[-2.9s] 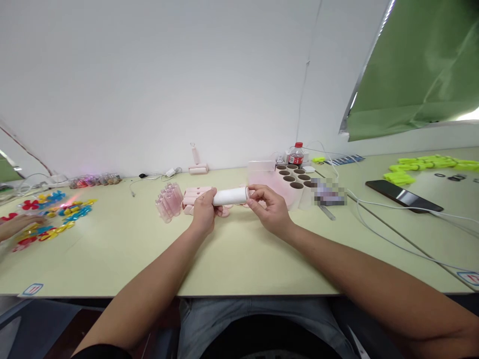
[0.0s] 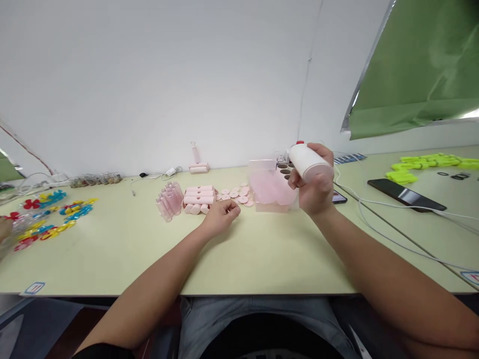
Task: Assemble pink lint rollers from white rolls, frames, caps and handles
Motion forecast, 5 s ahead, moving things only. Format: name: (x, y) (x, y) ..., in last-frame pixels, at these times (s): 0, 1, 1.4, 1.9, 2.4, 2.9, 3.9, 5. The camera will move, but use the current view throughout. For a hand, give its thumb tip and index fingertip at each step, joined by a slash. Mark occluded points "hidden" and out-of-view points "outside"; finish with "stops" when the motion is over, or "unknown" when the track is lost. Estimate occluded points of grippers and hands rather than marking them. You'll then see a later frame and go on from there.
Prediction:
white lint roll: (309, 165) (256, 204) (252, 201) (249, 204) (249, 205) (247, 207) stops
pink roller frame: hidden hidden (204, 201) (206, 200) (205, 200) (204, 196) (203, 191) (235, 196)
left hand: (241, 210)/(238, 215) (205, 203)/(209, 200) (198, 205)/(206, 200) (197, 205)/(203, 201) (198, 204)/(203, 201) (200, 201)/(204, 198) (202, 195)/(207, 189) (236, 199)/(236, 190)
right hand: (315, 175)/(306, 147) (267, 208)/(250, 193) (267, 199)/(246, 194) (264, 202)/(244, 197) (262, 203)/(243, 198) (260, 204)/(240, 201) (257, 206)/(239, 204) (257, 189)/(232, 202)

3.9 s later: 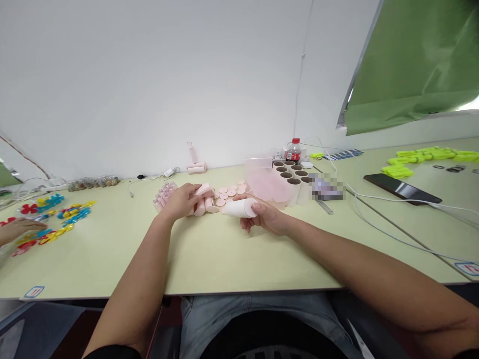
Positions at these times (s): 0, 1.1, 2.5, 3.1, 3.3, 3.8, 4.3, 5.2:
white lint roll: (240, 208) (243, 207) (236, 214) (238, 218) (239, 219) (239, 219) (238, 212) (241, 205)
pink roller frame: (200, 191) (231, 195) (232, 218) (233, 222) (234, 222) (235, 222) (239, 218) (236, 211)
left hand: (198, 196)/(204, 189) (231, 198)/(232, 189) (243, 230)/(236, 219) (248, 234)/(237, 226) (249, 234)/(239, 227) (251, 232)/(238, 227) (245, 213)/(239, 208) (237, 199)/(233, 198)
right hand: (252, 204)/(235, 203) (252, 187)/(228, 201) (235, 219)/(243, 223) (235, 222)/(243, 220) (236, 222)/(245, 225) (237, 220)/(246, 225) (241, 203)/(245, 221) (240, 212)/(239, 195)

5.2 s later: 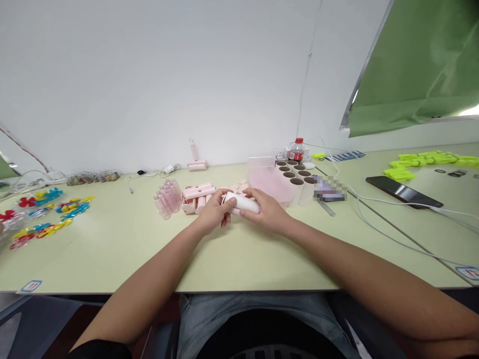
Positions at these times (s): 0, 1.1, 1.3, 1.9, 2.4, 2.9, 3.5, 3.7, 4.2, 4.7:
white lint roll: (243, 203) (242, 212) (242, 212) (244, 210) (248, 212) stops
pink roller frame: (238, 209) (240, 219) (238, 220) (238, 219) (248, 222) stops
clear pink handle: hidden hidden hidden (179, 185) (247, 227) (246, 221) (237, 210) (243, 204) stops
left hand: (239, 198)/(235, 196) (194, 182)/(195, 182) (171, 185)/(165, 186) (173, 175)/(171, 177) (217, 227)/(215, 234) (156, 213)/(158, 211) (194, 186)/(187, 198) (231, 189)/(227, 200) (234, 195)/(229, 206) (239, 204)/(239, 207)
right hand: (241, 211)/(241, 194) (246, 224)/(237, 207) (240, 219)/(234, 209) (240, 214)/(236, 208) (237, 238)/(227, 220) (235, 231)/(252, 232) (235, 222)/(235, 216) (240, 210)/(240, 206) (239, 215)/(240, 213) (244, 213)/(244, 209)

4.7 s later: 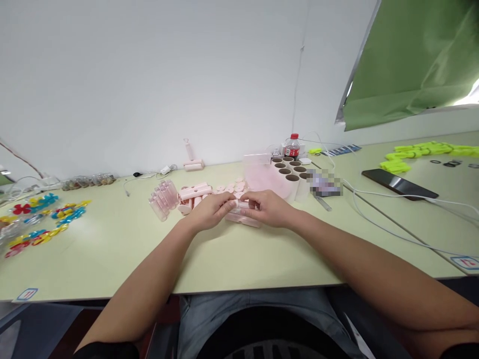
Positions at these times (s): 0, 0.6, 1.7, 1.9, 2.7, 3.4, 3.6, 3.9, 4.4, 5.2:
clear pink handle: (239, 204) (239, 207) (239, 203) (238, 204) (241, 206) (242, 208) (243, 209) (242, 207) (237, 201) (230, 186)
left hand: (235, 203)/(235, 206) (238, 209)/(239, 208) (237, 208)/(232, 209) (237, 208)/(232, 210) (239, 211)/(235, 211) (241, 212)/(235, 211) (242, 214)/(237, 213) (240, 213)/(239, 208) (232, 204)/(234, 198) (228, 192)/(228, 184)
right hand: (240, 212)/(240, 207) (242, 214)/(243, 209) (242, 209)/(237, 203) (241, 210)/(239, 204) (242, 210)/(243, 214) (242, 210)/(247, 215) (244, 211)/(249, 217) (241, 208)/(246, 214) (244, 204)/(248, 208) (248, 193)/(241, 192)

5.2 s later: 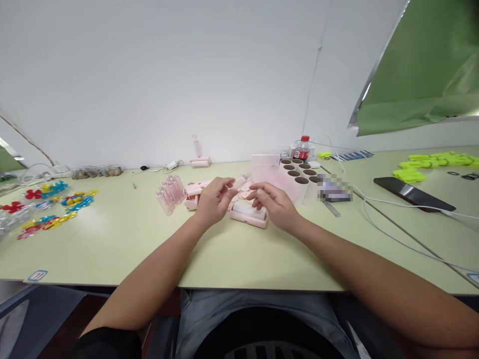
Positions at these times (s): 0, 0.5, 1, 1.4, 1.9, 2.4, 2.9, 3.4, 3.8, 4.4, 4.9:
white lint roll: (249, 209) (245, 212) (262, 185) (273, 181) (273, 180) (270, 182) (264, 186) (262, 186) (219, 146) (255, 162) (271, 159)
pink roller frame: (248, 219) (242, 221) (255, 195) (262, 187) (262, 187) (259, 190) (255, 194) (254, 194) (219, 159) (254, 177) (268, 174)
clear pink handle: (237, 184) (239, 190) (240, 191) (243, 191) (243, 194) (242, 194) (240, 196) (238, 197) (216, 178) (250, 199) (256, 197)
left hand: (235, 191)/(235, 183) (239, 195)/(239, 185) (241, 198)/(241, 188) (240, 198)/(246, 190) (238, 197)/(245, 191) (239, 197)/(245, 192) (238, 200)/(244, 194) (238, 200)/(244, 195) (219, 177)/(226, 174) (239, 189)/(245, 188) (265, 184)/(254, 185)
right hand: (255, 193)/(248, 191) (247, 228)/(237, 200) (256, 193)/(260, 173) (266, 185)/(271, 163) (267, 185)/(272, 164) (263, 189)/(269, 167) (258, 194)/(262, 174) (256, 193)/(260, 174) (259, 187)/(250, 184) (243, 208)/(243, 207) (249, 206)/(247, 205)

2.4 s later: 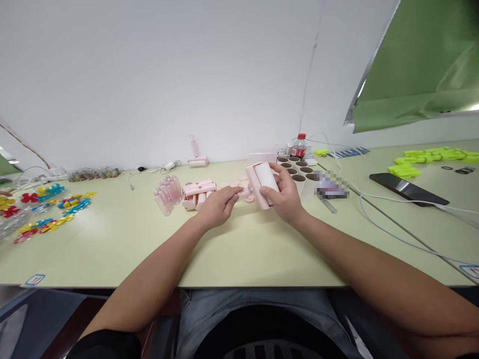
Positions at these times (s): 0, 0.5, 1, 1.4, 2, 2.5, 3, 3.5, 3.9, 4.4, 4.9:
white lint roll: (267, 181) (262, 184) (260, 185) (216, 145) (252, 161) (268, 157) (266, 157) (267, 156) (260, 154) (211, 187) (208, 194)
pink roller frame: (257, 188) (253, 192) (252, 193) (216, 158) (252, 175) (265, 173) (264, 173) (264, 172) (260, 169) (221, 191) (218, 196)
clear pink handle: (240, 192) (238, 195) (237, 196) (214, 178) (248, 197) (254, 196) (254, 196) (254, 196) (255, 192) (240, 196) (238, 201)
translucent pink roller cover: hidden hidden hidden hidden hidden hidden hidden hidden (212, 177) (185, 189) (193, 197)
left hand: (237, 196)/(243, 191) (237, 199)/(243, 193) (236, 198)/(242, 194) (217, 176)/(224, 173) (237, 188)/(243, 186) (263, 182)/(252, 184) unknown
right hand: (261, 187)/(267, 166) (256, 192)/(260, 172) (254, 192)/(258, 172) (257, 185)/(248, 183) (241, 206)/(241, 206) (247, 204)/(245, 203) (247, 203)/(245, 201) (247, 203)/(246, 200) (247, 204)/(248, 200) (244, 208)/(240, 197) (244, 211)/(239, 201)

